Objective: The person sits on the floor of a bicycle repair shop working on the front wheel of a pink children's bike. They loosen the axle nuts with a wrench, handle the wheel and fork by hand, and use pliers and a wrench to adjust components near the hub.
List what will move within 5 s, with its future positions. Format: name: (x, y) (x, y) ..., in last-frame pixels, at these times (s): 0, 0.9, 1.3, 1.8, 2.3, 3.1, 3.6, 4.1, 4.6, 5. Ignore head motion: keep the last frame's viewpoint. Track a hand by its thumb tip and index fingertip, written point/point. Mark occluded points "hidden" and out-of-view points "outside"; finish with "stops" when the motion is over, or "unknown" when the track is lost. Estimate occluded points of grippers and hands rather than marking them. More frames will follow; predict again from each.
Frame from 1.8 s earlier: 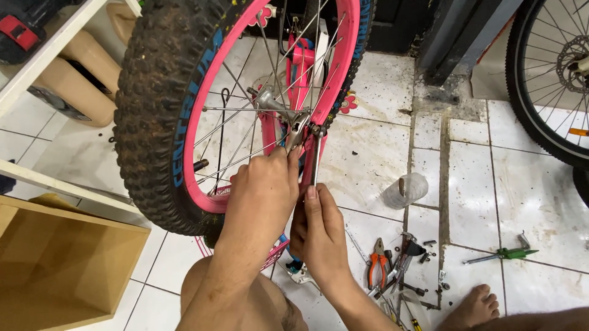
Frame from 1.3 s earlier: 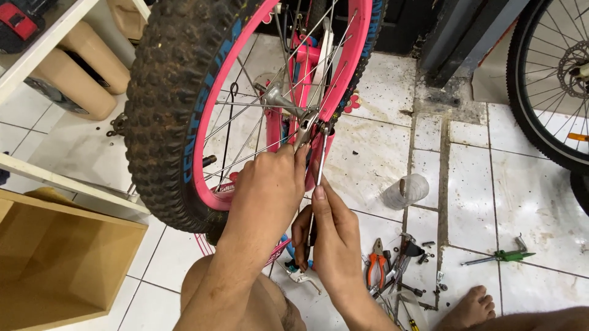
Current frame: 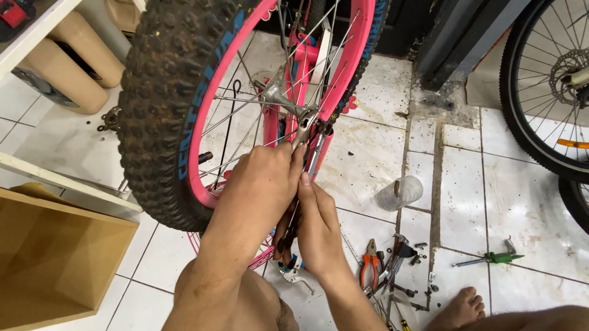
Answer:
silver combination wrench: (306, 182) (306, 171) (307, 169) (335, 168) (330, 174) (319, 188) (297, 180) (296, 179) (296, 188) (292, 190)
left hand: (300, 154)/(291, 172) (298, 156)/(284, 174) (298, 153)/(284, 174) (297, 156)/(285, 173) (300, 154)/(285, 176) (297, 159)/(282, 178) (296, 154)/(282, 174) (296, 156)/(286, 174) (301, 155)/(282, 177) (296, 166)/(278, 178)
right hand: (301, 178)/(275, 199) (302, 171)/(286, 199) (303, 167)/(292, 195) (327, 167)/(329, 179) (325, 179)/(320, 200) (311, 207)/(320, 176) (279, 222)/(319, 168) (265, 242)/(298, 173) (265, 238)/(275, 233) (255, 245)/(265, 233)

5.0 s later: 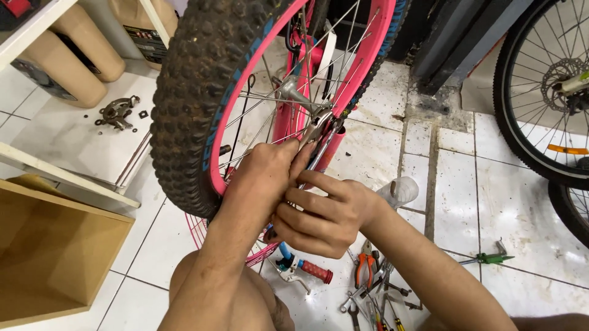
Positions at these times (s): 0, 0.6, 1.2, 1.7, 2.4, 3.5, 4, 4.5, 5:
silver combination wrench: (305, 179) (316, 148) (379, 81) (387, 81) (388, 92) (393, 97) (402, 93) (399, 87) (397, 84)
silver locking pliers: (308, 137) (294, 151) (307, 146) (319, 137) (322, 139) (318, 144) (321, 143) (324, 139) (321, 134)
pink children's bike: (293, 92) (290, 98) (291, 105) (302, 93) (306, 94) (307, 97) (310, 97) (311, 92) (306, 91)
left hand: (305, 158)/(287, 170) (295, 174)/(299, 177) (310, 155)/(308, 146) (315, 149)/(300, 160) (318, 152)/(299, 164) (320, 156)/(294, 172) (323, 156)/(297, 171) (322, 153)/(302, 168) (325, 146)/(305, 164)
right hand: (269, 229)/(277, 219) (285, 182)/(309, 131) (439, 4)/(425, 2) (444, 5)/outside (439, 44)/(416, 52) (364, 91)/(358, 126) (360, 93)/(393, 78) (405, 47)/(397, 77) (394, 57)/(389, 72)

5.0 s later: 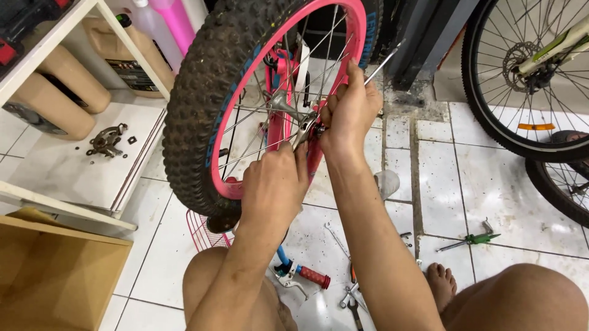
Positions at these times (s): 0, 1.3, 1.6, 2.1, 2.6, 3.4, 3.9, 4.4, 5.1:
silver combination wrench: (359, 88) (322, 95) (348, 107) (350, 96) (348, 102) (356, 92) (371, 98) (372, 92) (383, 106)
silver locking pliers: (299, 140) (298, 148) (305, 146) (305, 138) (307, 142) (309, 134) (319, 143) (322, 136) (325, 139)
pink children's bike: (281, 103) (288, 99) (289, 108) (293, 100) (294, 103) (296, 97) (311, 102) (317, 94) (326, 88)
left hand: (303, 150)/(288, 168) (301, 157)/(289, 167) (303, 157)/(293, 170) (311, 154)/(293, 168) (310, 155)/(298, 165) (304, 150)/(295, 151) (329, 150)/(305, 167) (331, 143)/(312, 164) (329, 147)/(317, 166)
right hand: (353, 65)/(351, 79) (320, 75)/(338, 119) (343, 76)/(333, 125) (346, 78)/(333, 118) (341, 83)/(331, 117) (352, 73)/(347, 109) (366, 71)/(354, 119) (353, 73)/(352, 117) (356, 68)/(371, 117)

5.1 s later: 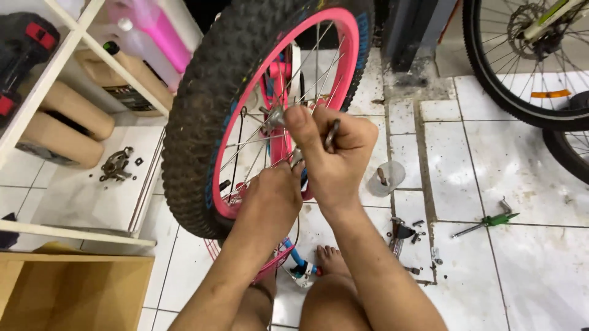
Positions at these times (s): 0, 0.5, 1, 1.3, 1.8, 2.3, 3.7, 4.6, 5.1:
silver combination wrench: (325, 143) (308, 175) (320, 218) (366, 193) (314, 198) (339, 179) (308, 210) (300, 212) (300, 214)
silver locking pliers: (294, 161) (302, 144) (296, 155) (301, 155) (295, 156) (295, 154) (292, 170) (293, 168) (290, 172)
left hand: (298, 170)/(291, 189) (299, 173)/(300, 187) (310, 183)/(280, 191) (308, 168)/(289, 194) (310, 163)/(286, 187) (297, 166)/(288, 183) (289, 192)/(292, 167) (290, 188)/(297, 164) (283, 194)/(284, 167)
right hand: (286, 111)/(317, 153) (265, 162)/(294, 193) (293, 221)/(309, 229) (377, 176)/(369, 210) (310, 180)/(302, 205) (366, 158)/(349, 181) (297, 196)/(300, 168) (294, 199)/(296, 171) (294, 197)/(297, 165)

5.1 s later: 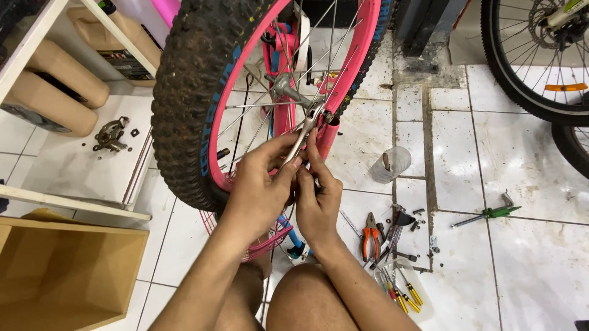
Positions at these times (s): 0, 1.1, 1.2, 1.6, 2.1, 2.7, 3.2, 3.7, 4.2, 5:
silver combination wrench: (307, 187) (300, 184) (302, 184) (356, 167) (392, 78) (395, 65) (378, 63) (385, 61) (391, 64) (358, 63)
pink children's bike: (285, 87) (274, 89) (275, 84) (273, 86) (275, 87) (281, 84) (282, 84) (273, 81) (276, 81) (266, 83)
right hand: (301, 169)/(307, 135) (297, 176)/(294, 140) (296, 177)/(293, 143) (406, 128)/(359, 128) (446, 18)/(415, 31) (457, 2)/(425, 6) (418, 28)/(388, 43) (424, 31)/(395, 43) (453, 40)/(402, 55) (412, 19)/(366, 54)

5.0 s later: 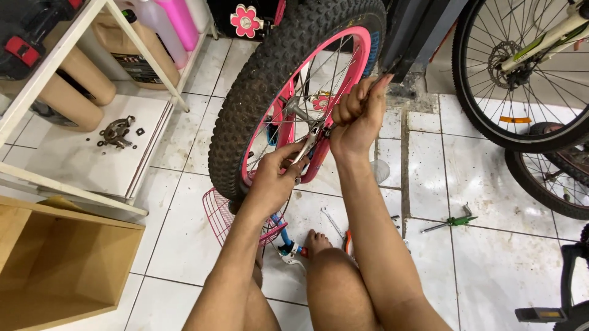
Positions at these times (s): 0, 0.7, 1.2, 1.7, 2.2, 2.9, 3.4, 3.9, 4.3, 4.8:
silver combination wrench: (361, 103) (354, 102) (339, 109) (318, 125) (341, 127) (321, 155) (317, 171) (317, 179) (317, 184) (313, 183)
silver locking pliers: (305, 149) (304, 148) (304, 150) (300, 151) (306, 153) (299, 156) (322, 137) (323, 138) (320, 145) (316, 150)
pink children's bike: (294, 109) (292, 108) (292, 109) (293, 107) (300, 112) (301, 112) (311, 113) stops
left hand: (297, 166)/(305, 148) (298, 168)/(303, 147) (296, 165)/(306, 150) (299, 167)/(306, 152) (301, 163)/(307, 151) (305, 162)/(314, 150) (307, 171)/(321, 153) (309, 178)/(317, 155) (305, 181)/(316, 154) (303, 166)/(318, 153)
right hand: (396, 81)/(366, 97) (386, 81)/(358, 106) (337, 98)/(338, 121) (293, 138)/(309, 152) (333, 105)/(335, 143) (302, 144)/(319, 158) (294, 178)/(317, 177) (293, 187)/(310, 181) (294, 196)/(310, 187) (302, 191)/(307, 186)

